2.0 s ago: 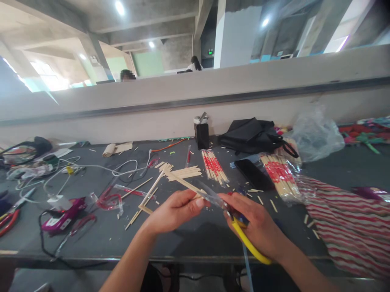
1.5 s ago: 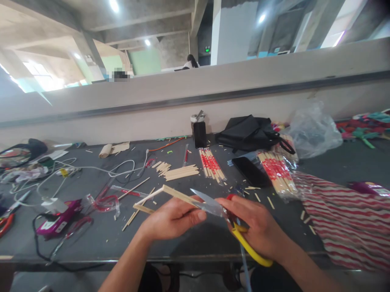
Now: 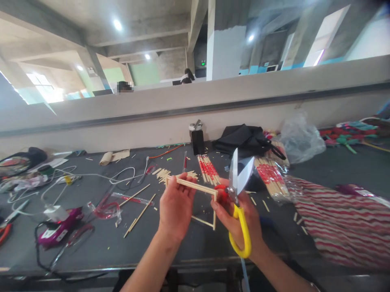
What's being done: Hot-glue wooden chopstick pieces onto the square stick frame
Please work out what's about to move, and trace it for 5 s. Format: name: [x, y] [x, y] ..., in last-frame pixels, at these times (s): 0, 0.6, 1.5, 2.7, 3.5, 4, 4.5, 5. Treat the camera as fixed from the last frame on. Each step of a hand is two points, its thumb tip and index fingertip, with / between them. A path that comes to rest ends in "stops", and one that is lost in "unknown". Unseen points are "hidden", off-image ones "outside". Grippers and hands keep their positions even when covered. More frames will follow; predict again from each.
square wooden stick frame: [191, 201] [211, 209] [211, 225] [214, 230] [213, 226] [201, 248] [202, 254] [211, 259]
scissors with yellow and red handles: [236, 203] [243, 205] [251, 202] [235, 224] [259, 218] [256, 205] [228, 237] [233, 244]
left hand: [177, 177]/[187, 177] [212, 211]/[217, 199] [212, 204]/[214, 212] [206, 211]/[210, 216] [208, 210]/[212, 213] [196, 212]/[200, 218] [195, 221]/[200, 223] [202, 226]/[208, 229]
right hand: [214, 202]/[218, 182] [222, 206]/[221, 182] [232, 198]/[228, 180] [237, 221]/[215, 203] [244, 215]/[235, 193] [237, 209]/[226, 188] [222, 235]/[203, 215] [227, 240]/[208, 219]

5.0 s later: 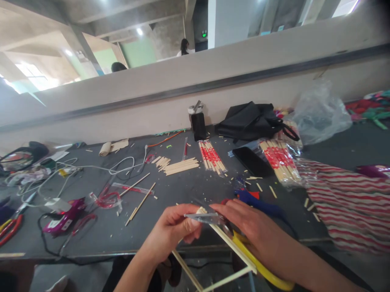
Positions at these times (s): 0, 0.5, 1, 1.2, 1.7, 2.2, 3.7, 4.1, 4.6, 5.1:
square wooden stick frame: [210, 255] [211, 253] [214, 251] [215, 251] [209, 247] [215, 251] [209, 241] [211, 244] [208, 241] [210, 255]
scissors with yellow and red handles: [235, 235] [236, 234] [236, 231] [238, 231] [235, 227] [236, 225] [234, 224] [233, 223] [234, 225] [240, 221]
left hand: [200, 219]/[207, 221] [202, 220]/[207, 225] [204, 217]/[210, 222] [205, 218]/[212, 219] [203, 214]/[203, 230] [207, 220]/[212, 226] [203, 218]/[201, 232] [209, 223]/[208, 234] [204, 218]/[203, 232] [202, 219]/[212, 222]
right hand: [229, 231]/[208, 210] [232, 231]/[210, 210] [234, 230]/[213, 210] [237, 229]/[214, 213] [237, 228]/[215, 214] [234, 226]/[209, 205] [238, 226]/[214, 210] [233, 221]/[207, 201] [235, 224]/[215, 211] [230, 213]/[216, 199]

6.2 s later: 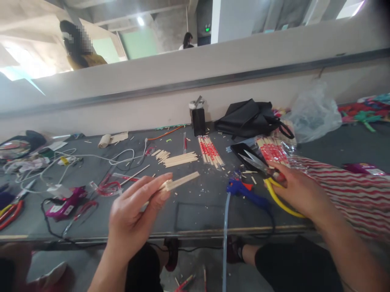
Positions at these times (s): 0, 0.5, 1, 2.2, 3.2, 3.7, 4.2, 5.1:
square wooden stick frame: [178, 183] [183, 194] [188, 194] [188, 192] [189, 191] [191, 189] [195, 185] [196, 184]
scissors with yellow and red handles: [271, 178] [283, 188] stops
blue hot glue gun: [246, 192] [246, 192] [246, 192] [246, 192] [244, 191] [255, 178] [249, 198] [241, 199]
left hand: [167, 192]/[174, 177] [200, 206]/[204, 195] [205, 208]/[209, 201] [174, 197]/[181, 196] [179, 204]/[189, 200] [184, 203]/[192, 198] [192, 200]/[198, 194] [191, 194]/[199, 192]
right hand: [269, 180]/[267, 164] [282, 186]/[277, 173] unknown

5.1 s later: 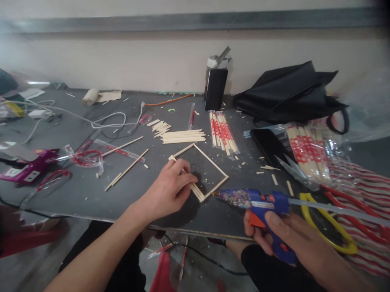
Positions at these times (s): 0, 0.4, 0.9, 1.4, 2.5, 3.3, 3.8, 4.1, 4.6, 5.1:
blue hot glue gun: [262, 208] [260, 207] [255, 208] [254, 208] [253, 206] [254, 206] [252, 206] [253, 205] [253, 205] [256, 203]
right hand: [260, 209]/[251, 231] [257, 211]/[247, 228] [252, 212]/[243, 227] [251, 212]/[242, 224] [251, 209]/[241, 224] [250, 210]/[241, 224] [249, 211]/[240, 223] [248, 210]/[240, 224] [248, 211]/[242, 227] [250, 207]/[241, 223]

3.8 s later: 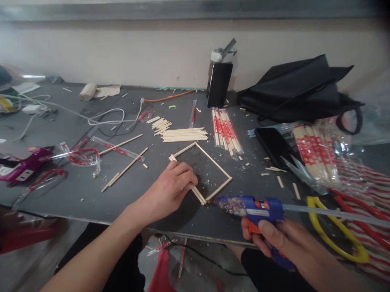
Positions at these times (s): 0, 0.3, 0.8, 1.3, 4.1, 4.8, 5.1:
blue hot glue gun: [259, 212] [259, 211] [259, 211] [263, 208] [204, 140] [199, 144] [198, 145]
left hand: [192, 182]/[197, 188] [193, 183]/[197, 189] [192, 182]/[197, 188] [193, 182]/[200, 186] [193, 191]/[201, 184] [197, 189]/[202, 180] [197, 189]/[202, 181]
right hand: [256, 218]/[245, 229] [255, 217]/[244, 230] [255, 218]/[247, 233] [257, 214]/[246, 229] [200, 139]/[200, 160] [193, 143]/[195, 163] [192, 145]/[195, 165]

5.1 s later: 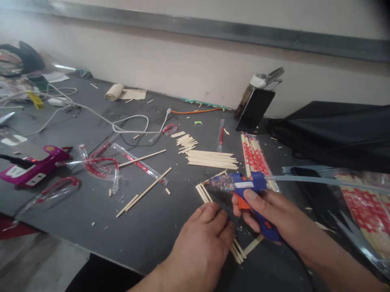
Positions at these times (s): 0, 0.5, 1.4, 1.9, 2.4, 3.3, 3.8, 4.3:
blue hot glue gun: [246, 187] [246, 189] [236, 192] [236, 192] [237, 193] [246, 191] [247, 190] [279, 193]
left hand: [236, 242]/[239, 228] [237, 240]/[239, 227] [238, 242]/[240, 222] [238, 240]/[239, 223] [238, 240]/[240, 223] [237, 240]/[238, 227] [234, 239]/[234, 230] [227, 234]/[235, 229]
right hand: [242, 188]/[235, 208] [239, 190]/[236, 213] [231, 201]/[238, 223] [232, 201]/[237, 223] [231, 201]/[239, 226] [242, 197]/[237, 214] [242, 194]/[236, 211] [274, 199]/[252, 203]

